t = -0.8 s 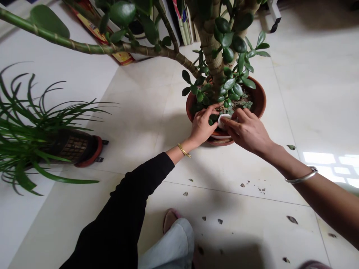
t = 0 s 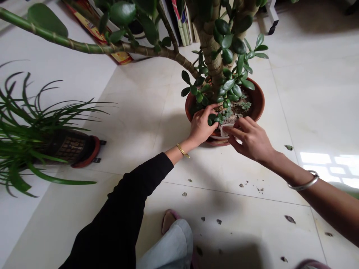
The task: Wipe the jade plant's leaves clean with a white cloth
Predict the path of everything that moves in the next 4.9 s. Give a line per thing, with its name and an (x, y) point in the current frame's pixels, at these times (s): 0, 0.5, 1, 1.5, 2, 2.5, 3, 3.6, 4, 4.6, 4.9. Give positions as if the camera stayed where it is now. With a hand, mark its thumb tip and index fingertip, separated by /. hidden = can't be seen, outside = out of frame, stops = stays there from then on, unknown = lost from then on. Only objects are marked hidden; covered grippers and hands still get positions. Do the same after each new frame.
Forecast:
white cloth: (225, 130) (223, 119) (226, 120) (229, 125) (225, 125) (222, 125) (224, 120) (222, 120) (224, 119) (223, 122) (225, 124)
left hand: (215, 122)/(218, 106) (215, 120)/(226, 111) (214, 121)/(223, 108) stops
right hand: (230, 132)/(222, 128) (228, 127)/(221, 121) (230, 126)/(223, 119) (234, 130)/(227, 125) (229, 129)/(222, 125) (227, 130)/(221, 125) (229, 128)/(222, 121) (228, 127)/(221, 122) (228, 125)/(221, 120) (229, 127)/(222, 122) (229, 131)/(223, 127)

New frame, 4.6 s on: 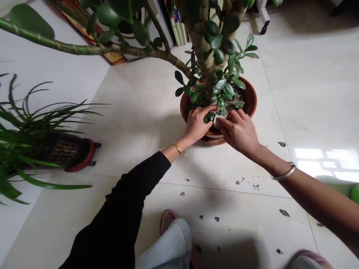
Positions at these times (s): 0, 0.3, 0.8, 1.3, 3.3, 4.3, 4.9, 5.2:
white cloth: (218, 121) (220, 123) (223, 127) (227, 126) (256, 108) (226, 109) (225, 113) (226, 113)
left hand: (209, 119)/(216, 108) (210, 122)/(217, 106) (201, 134)/(197, 118) (207, 134)/(199, 116) (239, 119)/(230, 110) (217, 113)/(231, 106) (216, 113)/(226, 110) (217, 112)/(226, 108)
right hand: (223, 126)/(217, 121) (224, 130)/(218, 126) (227, 131)/(223, 133) (230, 129)/(227, 131) (252, 95)/(249, 91) (232, 112)/(224, 110) (232, 114)/(223, 115) (233, 114)/(224, 116)

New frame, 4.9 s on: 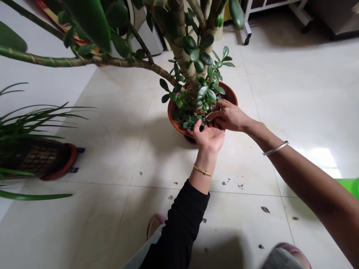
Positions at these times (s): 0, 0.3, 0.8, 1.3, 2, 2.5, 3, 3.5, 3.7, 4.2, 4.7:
white cloth: (209, 118) (210, 118) (214, 109) (208, 114) (207, 114) (210, 110) (211, 108) (212, 113) (210, 113) (213, 116) (212, 112)
right hand: (215, 119)/(207, 120) (216, 120)/(208, 122) (221, 113)/(213, 110) (213, 116)/(205, 115) (212, 116)/(203, 115) (215, 115)/(207, 114) (214, 113)/(207, 111) (217, 115)/(209, 114) (217, 117)/(208, 115) stops

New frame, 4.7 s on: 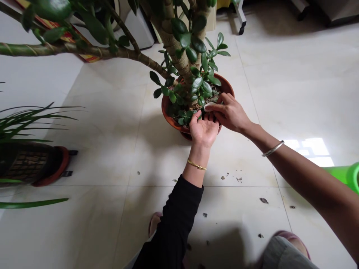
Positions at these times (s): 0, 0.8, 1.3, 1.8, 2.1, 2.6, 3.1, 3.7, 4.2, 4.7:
white cloth: (208, 107) (206, 112) (226, 110) (226, 130) (217, 135) (220, 144) (216, 151) (209, 156) (199, 141) (199, 142)
left hand: (201, 111)/(205, 107) (197, 111)/(206, 107) (201, 114)/(204, 109) (190, 135)/(193, 137) (170, 118)/(171, 123) (171, 122)/(172, 125) (178, 132)/(178, 135) (181, 140)/(190, 140) (187, 129)/(197, 129) (182, 128)/(197, 127)
right hand: (215, 111)/(205, 109) (213, 114)/(202, 113) (231, 102)/(221, 99) (230, 123)/(220, 120) (218, 133)/(210, 129) (224, 139)/(215, 132) (219, 152)/(208, 144) (215, 158)/(202, 143) (205, 149)/(199, 131) (207, 152)/(195, 138)

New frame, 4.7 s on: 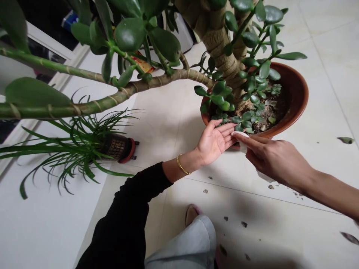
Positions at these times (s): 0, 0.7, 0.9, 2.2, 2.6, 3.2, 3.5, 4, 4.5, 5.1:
white cloth: (241, 137) (249, 136) (248, 137) (240, 126) (242, 129) (257, 126) (252, 127) (256, 126) (274, 141) (254, 143)
left hand: (221, 121)/(239, 120) (226, 118)/(238, 117) (228, 117)/(239, 117) (226, 119)/(243, 115) (225, 118)/(240, 117) (227, 116)/(242, 115) (226, 115)/(242, 115) (226, 116)/(242, 115) (223, 122)/(234, 117) (230, 133)/(236, 120)
right hand: (252, 149)/(236, 133) (259, 141)/(246, 123) (255, 141)/(244, 123) (247, 136)/(237, 119) (248, 136)/(238, 121) (262, 129)/(253, 118) (254, 131)/(245, 126) (254, 126)/(253, 124) (281, 138)/(265, 130) (263, 148)/(248, 134)

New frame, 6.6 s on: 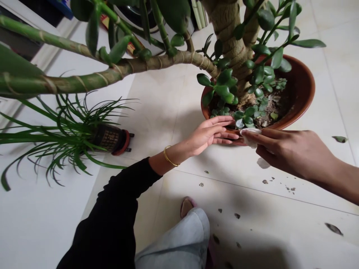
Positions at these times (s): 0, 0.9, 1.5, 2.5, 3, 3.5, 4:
white cloth: (251, 139) (232, 105) (229, 106) (231, 114) (229, 124) (215, 109) (214, 115)
left hand: (228, 127)/(234, 120) (217, 102)/(224, 89) (218, 103)/(224, 96) (217, 103)/(223, 95) (205, 105)/(208, 99) (204, 101)/(207, 83) (196, 98)/(208, 85)
right hand: (262, 144)/(247, 133) (236, 116)/(228, 93) (232, 110)/(226, 96) (238, 126)/(226, 107) (236, 130)/(222, 110) (218, 115)/(214, 92) (222, 120)/(211, 99)

